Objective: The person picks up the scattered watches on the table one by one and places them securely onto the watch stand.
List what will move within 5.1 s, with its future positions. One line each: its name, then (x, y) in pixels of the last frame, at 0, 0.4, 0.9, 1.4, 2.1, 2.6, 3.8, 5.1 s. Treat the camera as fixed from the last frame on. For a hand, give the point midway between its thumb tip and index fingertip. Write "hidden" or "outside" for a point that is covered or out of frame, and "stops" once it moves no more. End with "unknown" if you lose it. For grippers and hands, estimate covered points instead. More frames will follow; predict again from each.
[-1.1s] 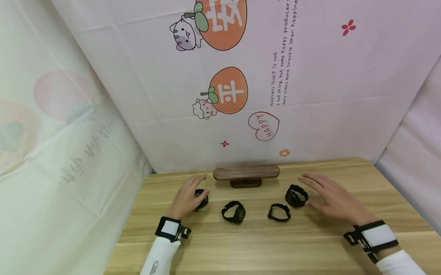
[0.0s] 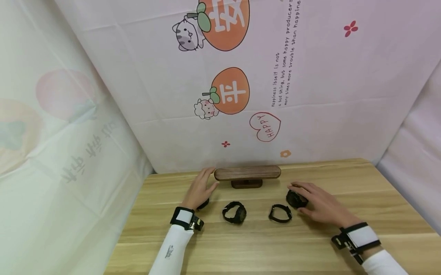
chunky black digital watch: (296, 198) (296, 198) (296, 198) (295, 199) (295, 199) (293, 198) (290, 189) (287, 180)
right hand: (297, 199) (297, 198) (298, 198) (296, 198) (295, 198) (293, 197) (293, 189) (291, 181)

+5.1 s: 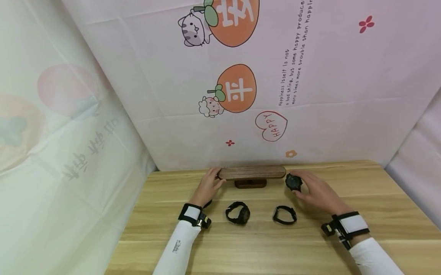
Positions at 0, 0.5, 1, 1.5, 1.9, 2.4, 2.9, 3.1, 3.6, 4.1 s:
chunky black digital watch: (294, 182) (293, 179) (292, 177) (290, 173) (289, 172) (286, 172) (284, 171) (283, 171) (280, 172) (278, 171)
right hand: (297, 183) (296, 180) (295, 177) (294, 175) (293, 173) (290, 172) (288, 172) (286, 171) (283, 171) (281, 172)

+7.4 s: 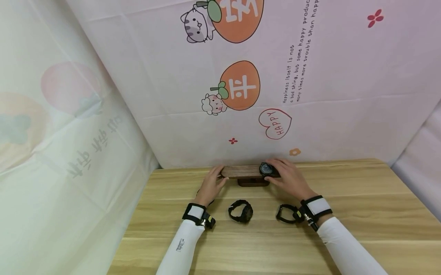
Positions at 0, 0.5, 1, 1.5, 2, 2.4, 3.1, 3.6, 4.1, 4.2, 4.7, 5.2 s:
right hand: (270, 170) (267, 170) (265, 170) (264, 170) (263, 169) (263, 170) (269, 173) (275, 187) (278, 199) (278, 201) (279, 208) (281, 212)

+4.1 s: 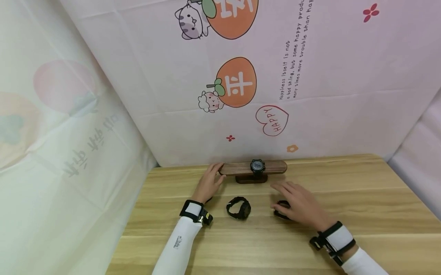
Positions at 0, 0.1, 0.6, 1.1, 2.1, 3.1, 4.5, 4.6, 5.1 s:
slim black round-faced watch: (283, 210) (283, 210) (283, 210) (283, 210) (283, 209) (282, 204) (285, 193) (285, 192) (287, 187)
right hand: (275, 196) (275, 198) (276, 204) (278, 209) (280, 208) (280, 203) (288, 193) (288, 192) (290, 188)

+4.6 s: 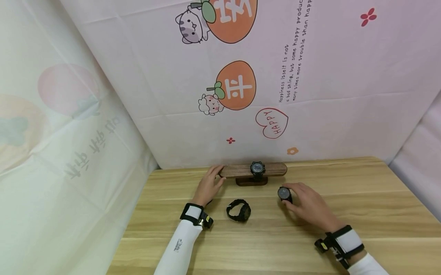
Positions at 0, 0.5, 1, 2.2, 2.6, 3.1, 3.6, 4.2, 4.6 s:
slim black round-faced watch: (285, 194) (286, 190) (286, 185) (290, 178) (291, 175) (291, 171) (289, 170) stops
right hand: (288, 194) (290, 190) (290, 185) (293, 177) (294, 175) (294, 171) (293, 170) stops

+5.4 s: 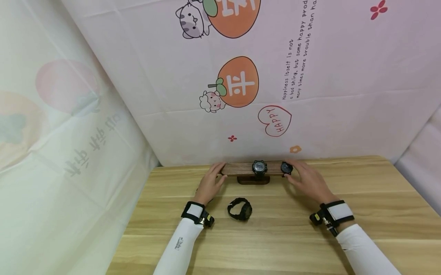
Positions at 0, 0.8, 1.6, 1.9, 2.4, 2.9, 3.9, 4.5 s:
slim black round-faced watch: (287, 168) (283, 168) (281, 168) (280, 168) (278, 168) (277, 168) stops
right hand: (290, 168) (286, 168) (283, 167) (281, 168) (280, 168) stops

